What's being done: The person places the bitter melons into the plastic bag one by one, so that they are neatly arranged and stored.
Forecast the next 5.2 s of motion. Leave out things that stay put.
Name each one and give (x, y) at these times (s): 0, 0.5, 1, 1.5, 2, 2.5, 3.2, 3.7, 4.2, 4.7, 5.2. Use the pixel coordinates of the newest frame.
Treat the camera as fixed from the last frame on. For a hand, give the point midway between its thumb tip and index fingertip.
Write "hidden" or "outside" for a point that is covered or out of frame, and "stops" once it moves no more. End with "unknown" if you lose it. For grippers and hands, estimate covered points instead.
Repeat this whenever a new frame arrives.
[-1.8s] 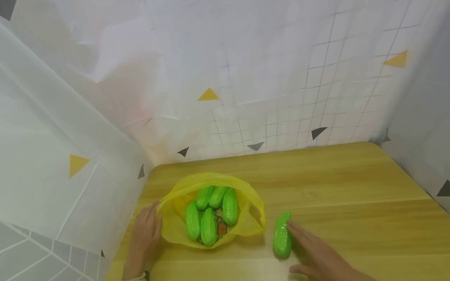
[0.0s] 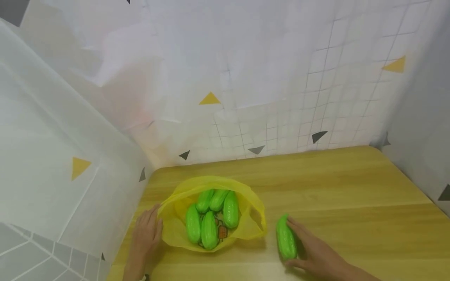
green bitter melon: (285, 239) (276, 226) (262, 219) (231, 237) (229, 242) (223, 237) (222, 234) stops
right hand: (290, 241) (284, 232) (266, 223) (238, 239) (235, 242) (230, 237) (227, 232) (225, 228) (225, 231) (224, 233) (226, 236)

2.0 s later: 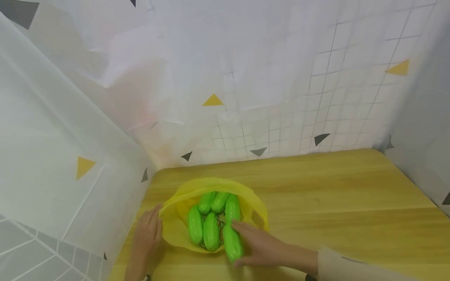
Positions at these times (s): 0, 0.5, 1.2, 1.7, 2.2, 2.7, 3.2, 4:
green bitter melon: (233, 242) (227, 237) (225, 232) stops
right hand: (237, 243) (232, 238) (229, 233) (227, 229) (227, 233) (226, 234) (228, 237) (229, 226)

